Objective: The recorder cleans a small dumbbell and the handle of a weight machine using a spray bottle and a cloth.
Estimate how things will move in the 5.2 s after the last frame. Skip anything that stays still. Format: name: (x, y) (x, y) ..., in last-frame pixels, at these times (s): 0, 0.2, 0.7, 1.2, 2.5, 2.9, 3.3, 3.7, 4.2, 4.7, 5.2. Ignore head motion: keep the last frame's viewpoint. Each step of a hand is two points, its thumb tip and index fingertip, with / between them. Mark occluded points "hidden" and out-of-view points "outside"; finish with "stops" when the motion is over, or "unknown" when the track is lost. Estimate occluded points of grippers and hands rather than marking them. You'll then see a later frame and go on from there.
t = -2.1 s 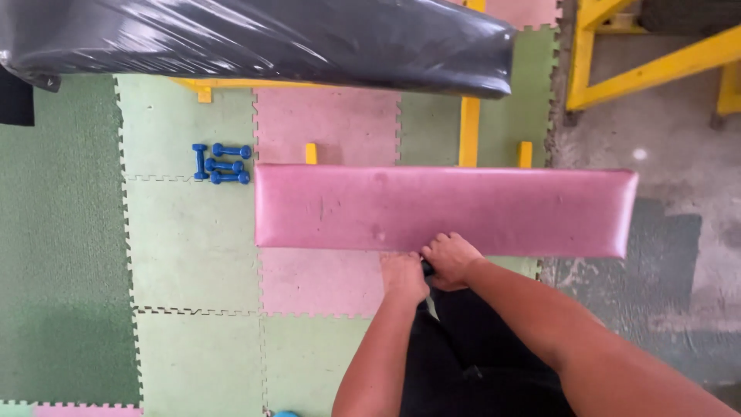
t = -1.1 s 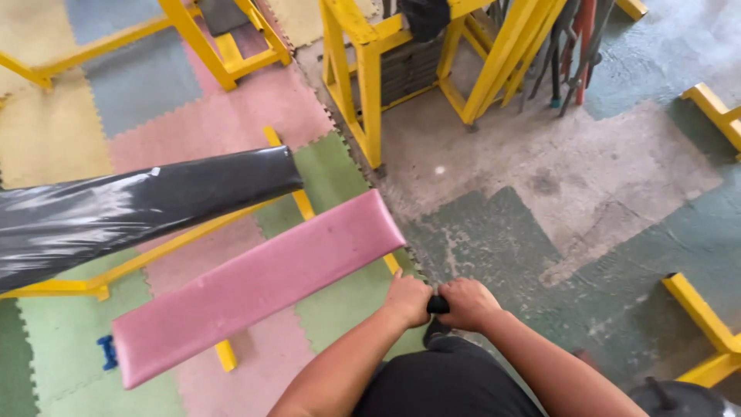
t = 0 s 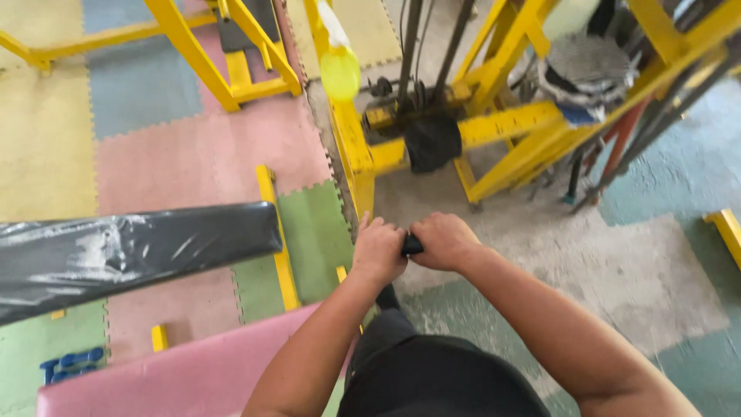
blue dumbbell: (412, 243) (393, 193) (392, 159) (398, 160) (401, 158) (403, 155) (402, 154) (403, 153) stops
black cloth: (433, 142) (433, 142) (448, 145) (475, 118) (383, 158) (379, 150) (381, 151) (394, 135) (396, 133) (393, 133) (384, 147)
left hand: (397, 253)/(401, 245) (383, 204)/(384, 192) (376, 174)/(376, 159) (385, 179)/(382, 163) (373, 182)/(364, 126) (375, 183)/(366, 126) (371, 179)/(363, 123) (375, 180)/(366, 122) (374, 181)/(367, 121) (368, 167)/(371, 121) (371, 166)/(369, 118)
right hand: (415, 259)/(423, 243) (403, 182)/(405, 170) (436, 164)/(436, 139) (483, 109)/(481, 97) (378, 152)/(387, 153) (376, 150)/(374, 138) (375, 151)/(382, 154) (384, 173)/(378, 146) (386, 165)/(375, 141) (376, 146)/(383, 150) (380, 161)/(380, 144)

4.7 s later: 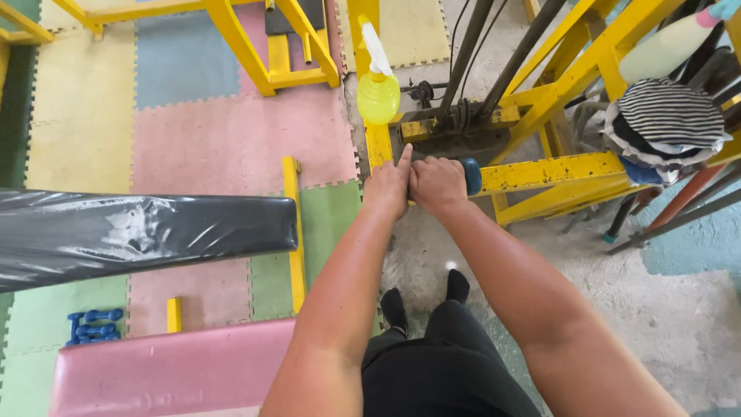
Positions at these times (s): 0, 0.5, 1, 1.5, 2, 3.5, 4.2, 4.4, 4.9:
blue dumbbell: (440, 178) (440, 178) (438, 176) (436, 176) (434, 180) (444, 190) (453, 189) (444, 191) (433, 190)
black cloth: (431, 164) (419, 182) (425, 169) (425, 173) (436, 203) (463, 164) (462, 145) (446, 135) (432, 154)
left hand: (398, 191)/(408, 143) (402, 191)/(407, 140) (401, 205)/(405, 141) (399, 202)/(404, 140) (407, 207)/(405, 140) (424, 198)/(429, 193) (447, 201)/(449, 181) (450, 199)/(452, 187) (444, 191)/(441, 172)
right hand: (410, 172)/(417, 175) (413, 191)/(415, 171) (428, 188)/(416, 172) (437, 185)/(427, 171) (451, 218)/(441, 202) (472, 159)/(477, 148) (459, 146)/(465, 138) (443, 134)/(452, 123) (428, 163)/(437, 136)

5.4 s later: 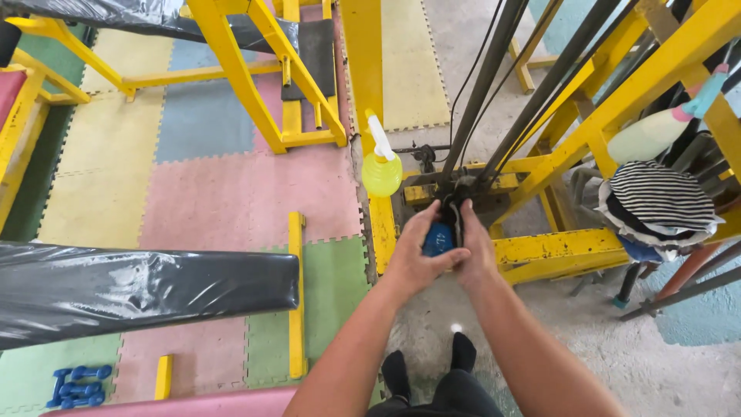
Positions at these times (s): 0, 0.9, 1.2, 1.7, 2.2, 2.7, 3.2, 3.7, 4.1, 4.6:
blue dumbbell: (438, 241) (418, 227) (424, 233) (422, 230) (423, 231) (418, 238) (413, 240) (410, 230) (414, 229) (432, 233)
black cloth: (454, 215) (422, 265) (430, 260) (438, 255) (428, 267) (432, 271) (432, 274) (434, 260) (425, 245) (450, 271)
left hand: (466, 257)/(432, 200) (443, 229)/(420, 202) (448, 242)/(429, 207) (447, 233)/(423, 205) (445, 238)/(429, 207) (441, 243)/(425, 213) (434, 238)/(415, 214) (431, 227)/(408, 204) (436, 222)/(411, 202) (465, 237)/(402, 213)
right hand: (466, 202)/(446, 205) (434, 280)/(434, 252) (436, 247)/(437, 230) (445, 245)/(441, 230) (437, 252)/(432, 240) (435, 259)/(431, 249) (434, 261)/(428, 249) (438, 249)/(427, 239) (424, 242)/(413, 228) (440, 245)/(430, 233)

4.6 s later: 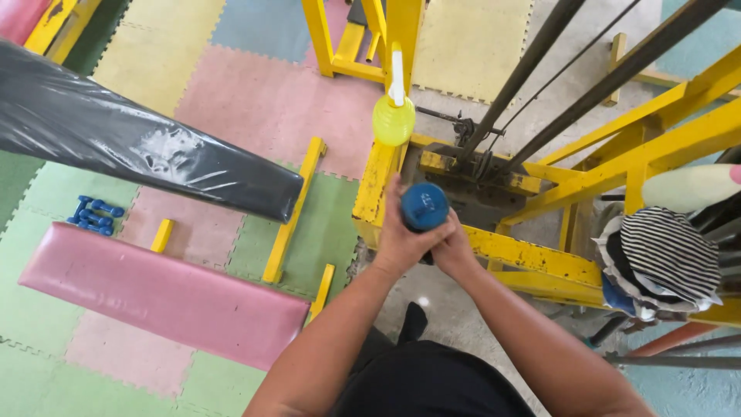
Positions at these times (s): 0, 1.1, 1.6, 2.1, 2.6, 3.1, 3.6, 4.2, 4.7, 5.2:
blue dumbbell: (424, 211) (362, 186) (369, 178) stops
black cloth: (428, 255) (389, 199) (388, 191) (389, 191) (401, 180) (414, 171) (427, 161) (397, 165) (394, 161) (382, 171)
yellow spray bottle: (394, 114) (394, 114) (394, 114) (394, 114) (388, 114) (399, 115) (351, 107) (328, 242) (326, 244) (360, 123)
left hand: (449, 226)/(399, 179) (377, 215)/(368, 213) (362, 202)/(358, 199) (351, 209)/(344, 204) (380, 141)/(367, 95) (412, 113)/(390, 58) (355, 92)/(352, 44) (373, 211)/(356, 205) (373, 217)/(362, 207) (388, 89)/(378, 71)
right hand: (429, 227)/(425, 211) (379, 217)/(393, 188) (392, 213)/(395, 177) (382, 211)/(395, 179) (391, 191)/(405, 171) (404, 179)/(417, 167) (423, 167)/(432, 160) (395, 167)/(404, 159) (387, 172)/(395, 161) (374, 185)/(390, 173)

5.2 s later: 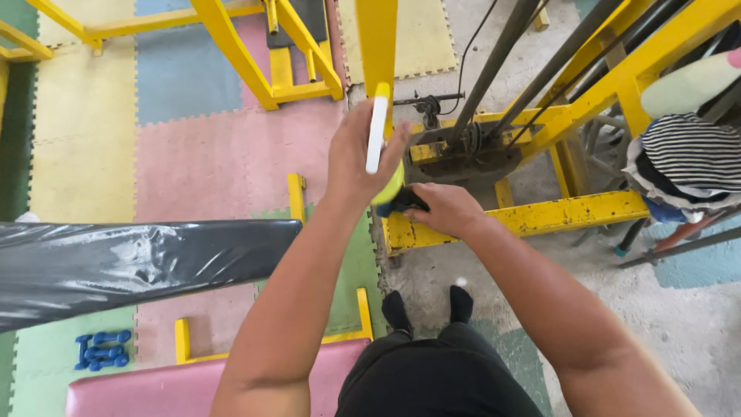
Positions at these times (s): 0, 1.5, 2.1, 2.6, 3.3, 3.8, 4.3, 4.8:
blue dumbbell: (408, 206) (406, 213) (402, 208) (420, 211) (462, 186) (473, 197) (478, 188) (476, 186)
black cloth: (406, 200) (422, 204) (415, 177) (443, 186) (480, 191) (495, 183) (489, 198) (493, 201)
yellow spray bottle: (384, 171) (382, 143) stops
left hand: (409, 131)/(388, 116) (380, 174)/(364, 164) (380, 179)/(364, 172) (411, 186)/(398, 180) (487, 190)/(461, 161) (523, 172)/(474, 171) (534, 172)/(473, 172) (531, 176)/(472, 177)
right hand: (406, 218)/(413, 199) (425, 233)/(411, 205) (406, 182)/(426, 192) (443, 200)/(443, 186) (481, 208)/(479, 183) (495, 204)/(497, 176) (486, 213)/(484, 197) (486, 208)/(485, 190)

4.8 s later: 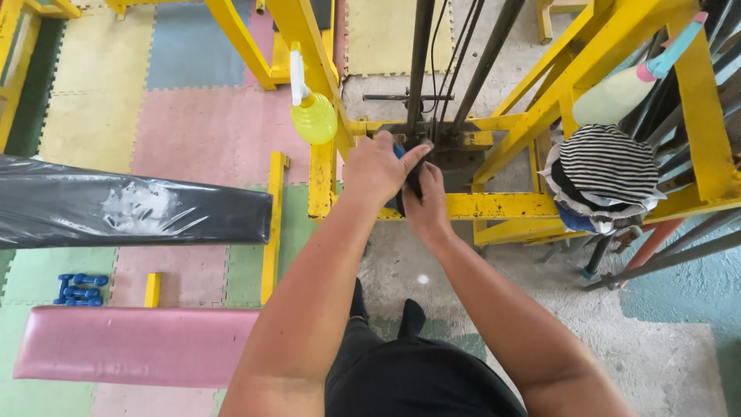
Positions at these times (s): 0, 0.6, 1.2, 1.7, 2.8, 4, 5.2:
blue dumbbell: (398, 162) (399, 173) (399, 178) (407, 175) (402, 170) (397, 161) (341, 200)
black cloth: (413, 180) (409, 185) (420, 187) (438, 190) (416, 196) (427, 173) (354, 181)
left hand: (428, 149)/(385, 149) (424, 174)/(400, 142) (418, 169)/(402, 152) (425, 153)/(399, 146) (425, 171)/(386, 144) (418, 140)/(389, 146) (310, 187)/(329, 212)
right hand: (406, 186)/(408, 167) (404, 181)/(400, 171) (420, 202)/(411, 178) (433, 202)/(431, 185) (412, 191)/(413, 171) (423, 195)/(431, 165) (366, 210)/(354, 186)

